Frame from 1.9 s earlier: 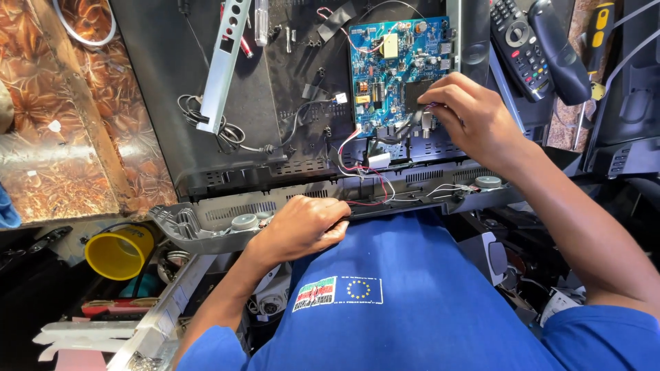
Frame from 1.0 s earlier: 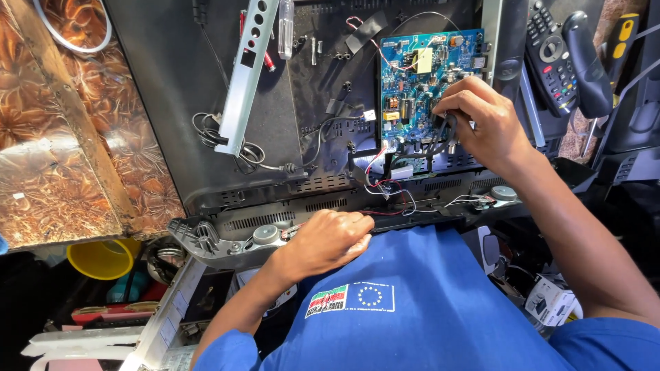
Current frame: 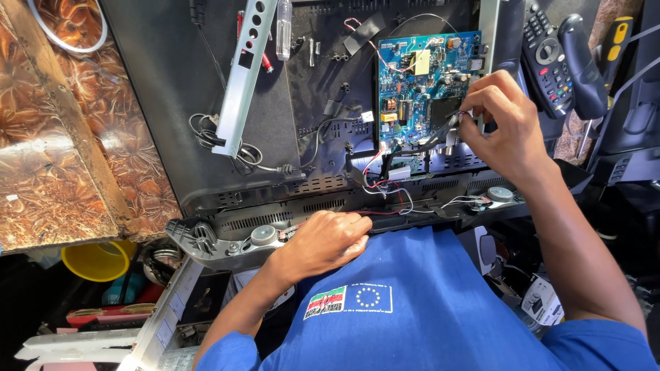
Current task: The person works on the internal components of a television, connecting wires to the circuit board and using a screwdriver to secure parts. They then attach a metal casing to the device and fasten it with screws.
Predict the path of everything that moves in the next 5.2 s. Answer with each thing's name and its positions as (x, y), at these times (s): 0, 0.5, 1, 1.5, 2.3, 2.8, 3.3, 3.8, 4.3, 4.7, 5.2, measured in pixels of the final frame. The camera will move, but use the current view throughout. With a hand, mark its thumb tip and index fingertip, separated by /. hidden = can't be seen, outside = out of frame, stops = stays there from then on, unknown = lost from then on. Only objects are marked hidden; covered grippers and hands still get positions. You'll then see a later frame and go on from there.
long grey TV speaker cover: (382, 211) (382, 216) (396, 215) (386, 199) (406, 189) (414, 188) (408, 194) (387, 185) (381, 160) (361, 206) (366, 205)
black cable with connector: (429, 139) (429, 141) (388, 116) stops
left hand: (363, 236)/(352, 238) (363, 239)/(352, 243) (355, 243)/(355, 235) (351, 197)/(335, 195) (352, 214)/(357, 170) (365, 213)/(360, 170) (356, 214)/(361, 172) (342, 199)/(352, 175) (229, 277)/(218, 260) (190, 232)/(159, 214) (194, 227)/(170, 213)
right hand: (466, 111)/(464, 108) (463, 143)/(475, 121) (471, 240)/(477, 229) (462, 185)/(464, 186) (504, 167)/(507, 165) (553, 169)/(575, 151) (536, 192)/(583, 151) (520, 188)/(580, 160) (523, 203)/(573, 150) (425, 220)/(420, 176) (434, 213)/(427, 172)

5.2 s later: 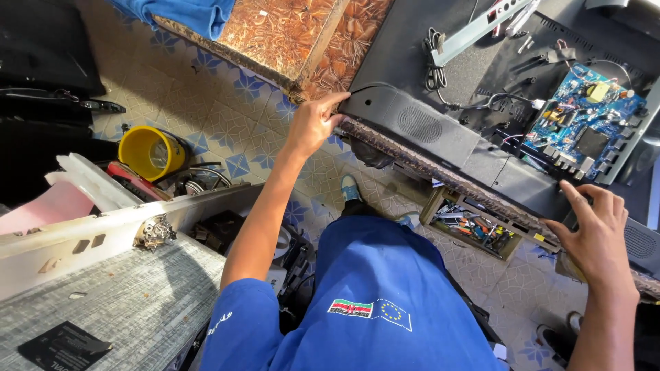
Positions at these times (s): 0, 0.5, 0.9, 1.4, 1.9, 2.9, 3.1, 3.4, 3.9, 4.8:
long grey TV speaker cover: (505, 173) (508, 173) (512, 170) (508, 168) (508, 166) (513, 171) (517, 171) (515, 171) (516, 169) (522, 183)
left hand: (345, 120)/(346, 93) (348, 116)/(347, 91) (356, 113)/(349, 89) (354, 108)/(347, 89) (353, 107)/(347, 90) (376, 115)/(372, 137) (377, 115)/(370, 136) (376, 117)/(369, 140) (348, 105)/(358, 130) (368, 152)/(355, 154)
right hand: (545, 227)/(564, 182) (546, 226)/(565, 183) (489, 199)/(528, 159) (390, 132)/(395, 91) (389, 130)/(393, 90) (453, 153)/(413, 164) (452, 148)/(418, 159) (448, 141)/(417, 156) (458, 152)/(428, 160) (436, 192)/(442, 182)

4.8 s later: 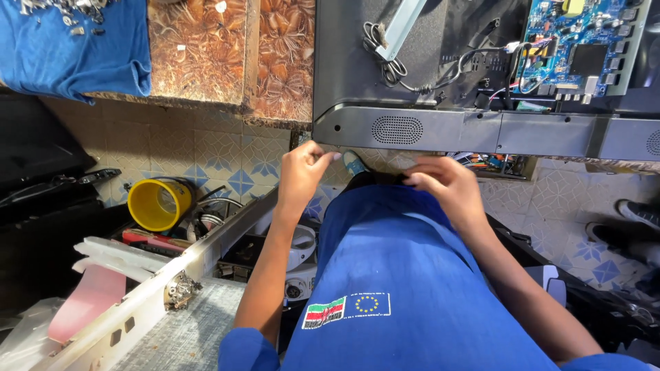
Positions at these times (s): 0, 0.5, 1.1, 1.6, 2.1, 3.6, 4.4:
long grey TV speaker cover: (505, 133) (515, 132) (535, 134) (545, 137) (536, 134) (551, 139) (526, 140)
left hand: (339, 155)/(327, 161) (363, 155)/(348, 100) (370, 150)/(358, 101) (377, 152)/(364, 99) (370, 147)/(358, 96) (360, 152)/(370, 101) (361, 152)/(360, 100)
right hand: (420, 171)/(423, 158) (624, 173)/outside (650, 162)/outside (654, 170)/outside outside (653, 168)/outside outside

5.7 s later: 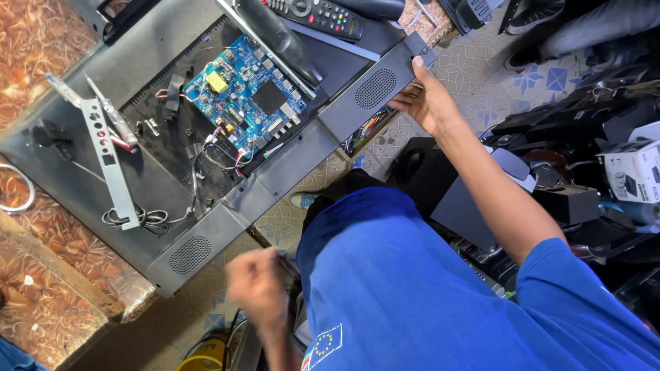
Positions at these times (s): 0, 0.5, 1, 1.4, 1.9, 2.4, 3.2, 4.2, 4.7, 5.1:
long grey TV speaker cover: (278, 173) (277, 172) (280, 171) (281, 171) (282, 170) (275, 174) (276, 176) (269, 180) stops
left hand: (267, 249)/(267, 258) (374, 125)/(344, 88) (374, 119)/(345, 85) (373, 120)/(344, 85) (365, 103)/(343, 80) (331, 146)/(350, 164) (273, 190)/(283, 204) (309, 179)/(303, 187) (294, 171)/(301, 189) (292, 167)/(298, 189)
right hand: (416, 61)/(406, 71) (422, 59)/(403, 83) (421, 60)/(400, 83) (413, 65)/(397, 84) (403, 77)/(383, 97) (374, 104)/(369, 121) (318, 154)/(327, 155) (334, 157)/(295, 130) (319, 184)/(302, 153) (314, 142)/(322, 151)

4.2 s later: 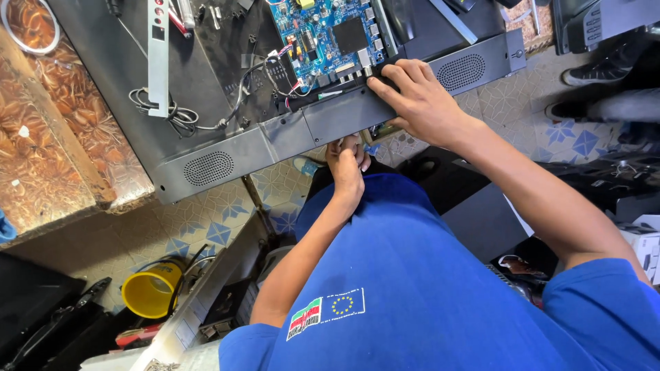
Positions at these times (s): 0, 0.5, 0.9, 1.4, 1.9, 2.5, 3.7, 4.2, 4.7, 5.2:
long grey TV speaker cover: (322, 124) (321, 122) (323, 120) (323, 123) (317, 123) (305, 129) (323, 117) stops
left hand: (357, 139)/(349, 144) (351, 124)/(349, 145) (352, 119)/(347, 144) (332, 133)/(330, 156) (249, 163)/(258, 181) (164, 200)/(197, 202) (311, 184)/(314, 175) (413, 150)/(424, 153) (501, 148)/(511, 127) (472, 146)/(480, 131)
right hand: (392, 126)/(372, 81) (373, 147)/(371, 107) (381, 103)/(378, 117) (378, 105)/(370, 119) (305, 138)/(304, 147) (251, 164)/(254, 170) (420, 114)/(412, 115) (460, 142)/(454, 139) (526, 138)/(520, 134) (532, 26)/(527, 22)

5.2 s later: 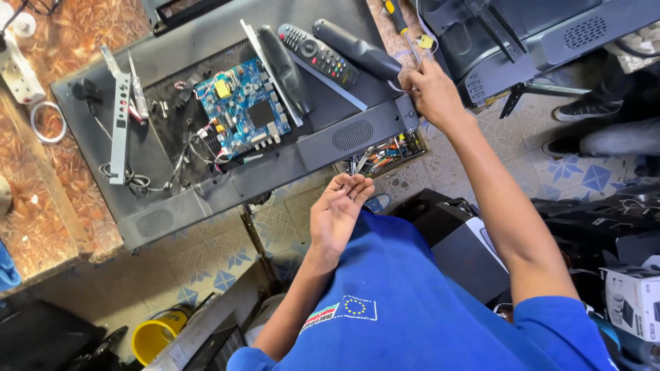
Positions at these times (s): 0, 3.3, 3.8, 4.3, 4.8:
yellow and black screwdriver: (400, 25) hidden hidden outside outside
left hand: (346, 195)/(349, 182) (657, 7)/outside outside outside outside

